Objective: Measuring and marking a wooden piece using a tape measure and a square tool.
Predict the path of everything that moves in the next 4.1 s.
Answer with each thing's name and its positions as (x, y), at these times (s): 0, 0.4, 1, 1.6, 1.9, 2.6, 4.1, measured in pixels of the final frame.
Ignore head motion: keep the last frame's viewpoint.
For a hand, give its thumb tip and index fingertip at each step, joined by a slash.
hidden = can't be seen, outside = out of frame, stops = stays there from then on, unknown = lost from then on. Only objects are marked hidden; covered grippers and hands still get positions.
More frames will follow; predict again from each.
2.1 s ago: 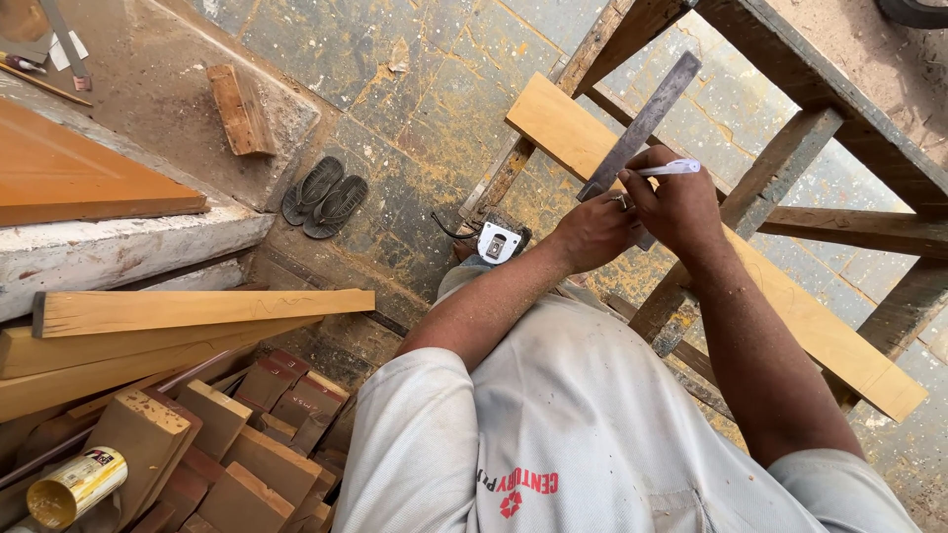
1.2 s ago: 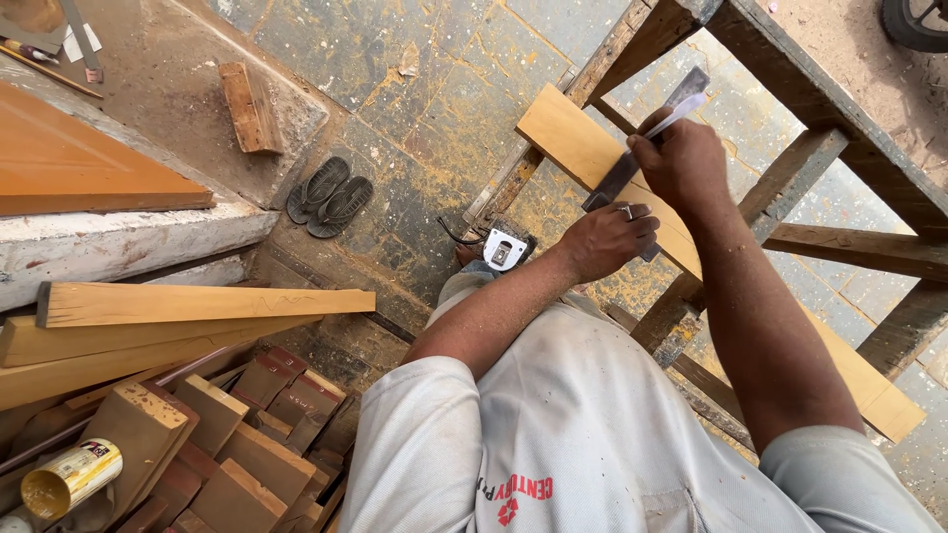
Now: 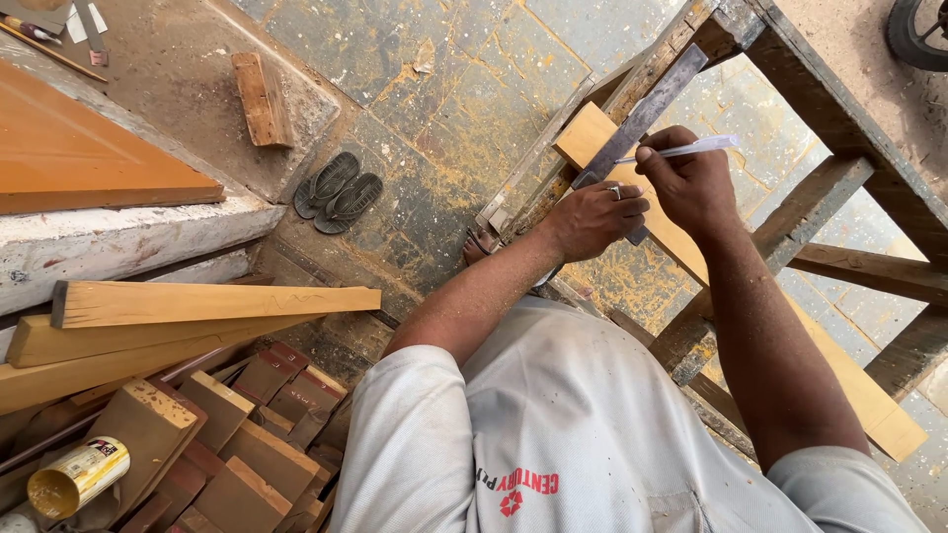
long yellow wooden plank: (711, 269) (723, 276) (720, 274) (723, 275) (720, 275) (721, 277) (743, 270)
metal try square: (625, 136) (635, 129) (641, 114) (635, 110) (635, 108) (688, 189) (661, 133)
white ballpoint pen: (681, 150) (629, 135) (630, 142) (633, 133) (624, 139) (790, 341) (759, 186)
left hand: (624, 225)/(636, 218) (618, 225)/(634, 220) (621, 221)/(632, 216) (608, 214)/(622, 211) (612, 212)/(626, 210) (693, 286)/(704, 275) (671, 222)/(675, 209)
right hand: (641, 151)/(645, 154) (601, 150)/(611, 149) (598, 155)/(609, 150) (598, 146)/(607, 140) (599, 143)/(609, 140) (764, 346)/(799, 317) (721, 178)/(718, 172)

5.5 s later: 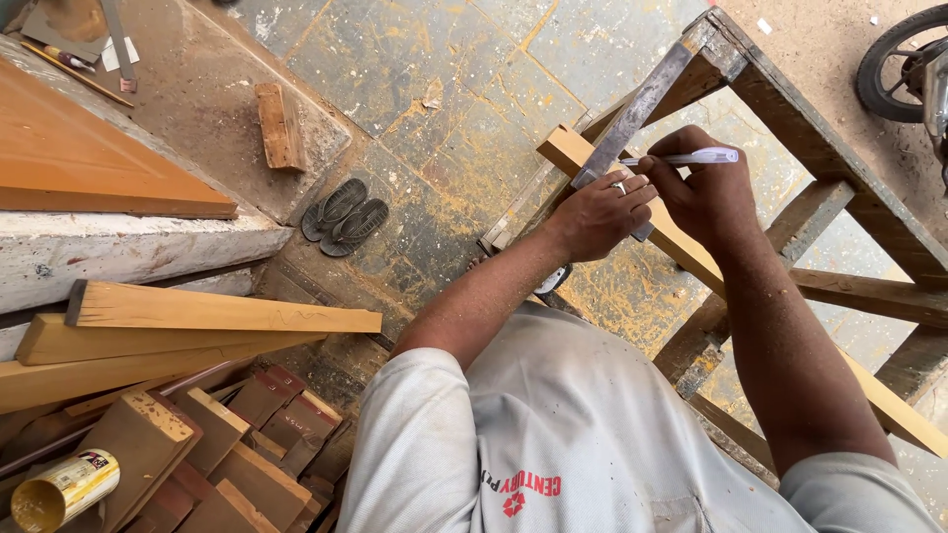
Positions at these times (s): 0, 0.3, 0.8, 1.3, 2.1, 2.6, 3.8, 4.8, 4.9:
long yellow wooden plank: (726, 281) (722, 277) (724, 287) (721, 245) stops
metal try square: (622, 130) (619, 133) (608, 163) (721, 183) (845, 335) (860, 335) (859, 330) (875, 344) (876, 343)
white ballpoint pen: (684, 158) (658, 146) (647, 126) (772, 211) (871, 441) (866, 471) (883, 404) (913, 403) (907, 401)
left hand: (629, 220)/(638, 208) (622, 224)/(632, 218) (629, 225)/(642, 216) (714, 253)/(709, 215) (783, 365)/(799, 341) (803, 352)/(823, 333) (801, 350)/(824, 329) (816, 365)/(842, 344) (817, 365)/(842, 344)
right hand: (644, 163)/(656, 159) (620, 154)/(633, 150) (608, 140)/(617, 140) (746, 193)/(766, 181) (860, 420)/(869, 418) (857, 455)/(859, 452) (884, 385)/(879, 378) (914, 388)/(910, 376) (906, 389)/(902, 377)

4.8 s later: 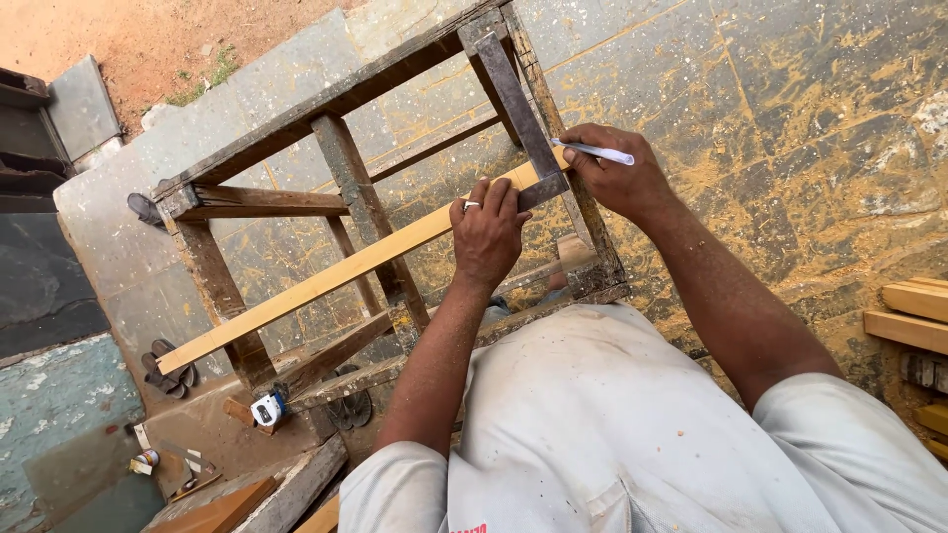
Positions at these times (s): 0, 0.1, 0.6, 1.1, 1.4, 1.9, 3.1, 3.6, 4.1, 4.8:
long yellow wooden plank: (388, 249) (388, 249) (388, 249) (388, 249) (370, 242) (403, 238) (412, 265) stops
metal try square: (535, 142) (533, 141) (532, 141) (581, 240) (639, 232) (622, 251) (432, 305) (526, 199) (511, 177) (457, 241)
white ballpoint pen: (595, 151) (591, 155) (610, 180) (668, 196) (701, 271) (657, 313) (468, 317) (553, 269) (558, 226) (497, 250)
white and blue tape measure: (268, 409) (268, 409) (268, 409) (268, 409) (268, 409) (268, 409) (315, 409) (295, 364) (286, 351) (297, 344)
left hand: (528, 216)/(510, 187) (527, 216)/(510, 187) (527, 214)/(509, 185) (523, 272)/(532, 243) (399, 259)/(362, 229) (397, 285)/(350, 233) (365, 390)/(329, 344) (319, 358)/(320, 339) (298, 341)/(296, 337) (310, 335)/(309, 331)
right hand: (567, 152)/(565, 140) (567, 159)/(564, 147) (581, 184)/(578, 175) (608, 197)/(644, 186) (665, 261)/(689, 259) (616, 307)/(648, 311) (450, 334)/(454, 314) (519, 270)/(532, 261) (532, 223)/(571, 205) (502, 254)/(498, 239)

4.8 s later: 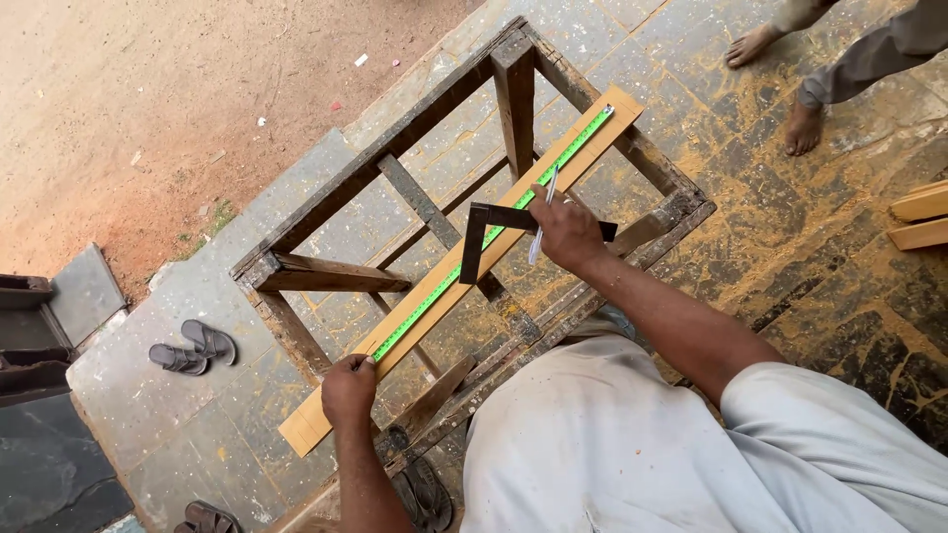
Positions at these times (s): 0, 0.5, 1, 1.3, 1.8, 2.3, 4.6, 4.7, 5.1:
metal try square: (504, 218) (508, 218) (503, 213) (498, 194) (536, 162) (541, 158) (477, 299) (444, 318) (446, 307)
white ballpoint pen: (544, 215) (545, 216) (542, 214) (550, 203) (591, 188) (597, 186) (536, 291) (500, 309) (498, 302)
white and blue tape measure: (363, 366) (374, 349) (371, 349) (369, 345) (292, 445) (291, 439) (382, 455) stops
left hand: (371, 360)/(366, 360) (380, 344)/(378, 344) (377, 343)/(375, 342) (381, 334)/(379, 331) (324, 404)/(322, 405) (322, 400)/(317, 404) unknown
right hand: (549, 217)/(543, 203) (551, 219)/(545, 210) (549, 213)/(541, 202) (550, 200)/(542, 179) (590, 181)/(584, 177) (591, 180)/(589, 172) (525, 313)/(531, 291) (498, 331)/(506, 310) (490, 319)/(491, 299)

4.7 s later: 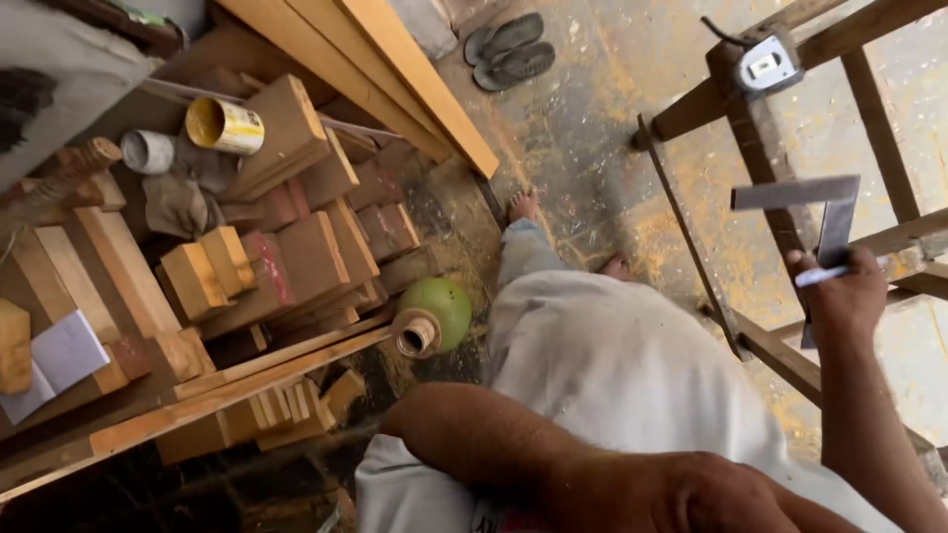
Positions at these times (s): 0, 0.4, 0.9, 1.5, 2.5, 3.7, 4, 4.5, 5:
metal try square: (834, 200) (839, 203) (806, 281) (733, 358) (632, 361) outside outside (911, 468) outside
white ballpoint pen: (822, 275) (817, 268) (759, 339) (682, 401) (648, 396) (774, 517) (813, 497) (844, 446) (833, 514)
long yellow wooden plank with a dark end: (422, 77) (422, 77) (408, 59) (392, 67) (689, 236) (786, 409) (823, 402) (875, 374) (858, 314)
left hand: outside (463, 389)/(553, 361) (356, 16)/outside (395, 68)/(385, 48) outside (581, 165)/(592, 175) (612, 164)/(638, 151) (779, 112)/(774, 106) (821, 79)/(790, 98)
right hand: (787, 262)/(808, 278) (792, 251)/(819, 260) (745, 319)/(761, 332) (675, 378)/(684, 400) (615, 372)/(638, 370) (833, 494)/(837, 470) (870, 460)/(871, 443) (881, 413)/(880, 403) (854, 486)/(852, 490)

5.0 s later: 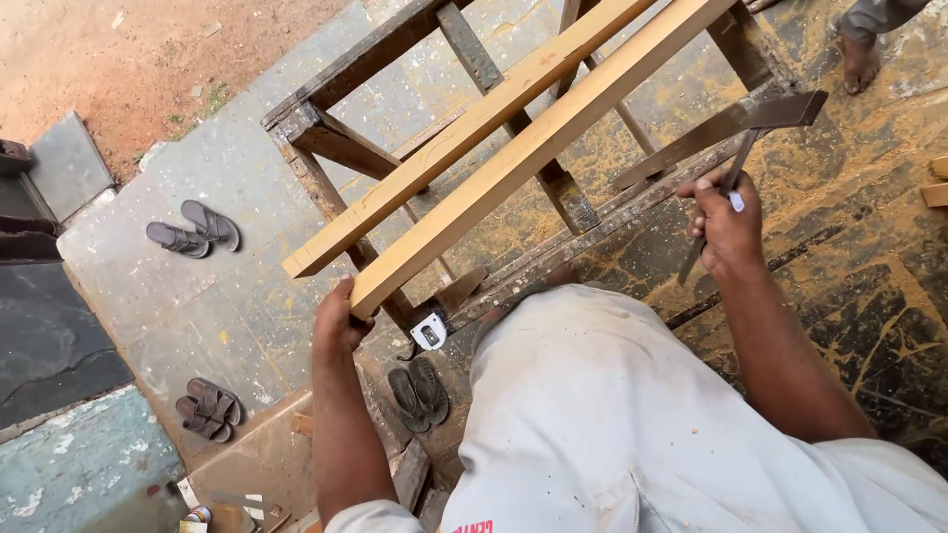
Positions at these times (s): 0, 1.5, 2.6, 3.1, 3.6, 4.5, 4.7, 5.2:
metal try square: (755, 130) (687, 183) (662, 201) (665, 202) (667, 202) (410, 336) (323, 396) (327, 377)
white ballpoint pen: (735, 200) (687, 244) (664, 256) (666, 257) (668, 257) (600, 187) (599, 165) (658, 131)
long yellow wooden plank with a dark end: (541, 144) (545, 143) (558, 148) (560, 151) (567, 162) (557, 153) (571, 149) (571, 149)
left hand: (345, 278)/(363, 286) (349, 266)/(355, 266) (357, 279)/(363, 284) (367, 286)/(368, 286) (370, 298)/(352, 282) (369, 322)/(360, 331) (335, 357)/(341, 362) (341, 341)/(350, 345)
right hand: (698, 183)/(702, 183) (657, 231)/(676, 233) (634, 245)/(653, 248) (637, 246)/(654, 247) (637, 248)/(656, 250) (569, 184)/(553, 171) (562, 169)/(556, 165) (616, 147)/(610, 143)

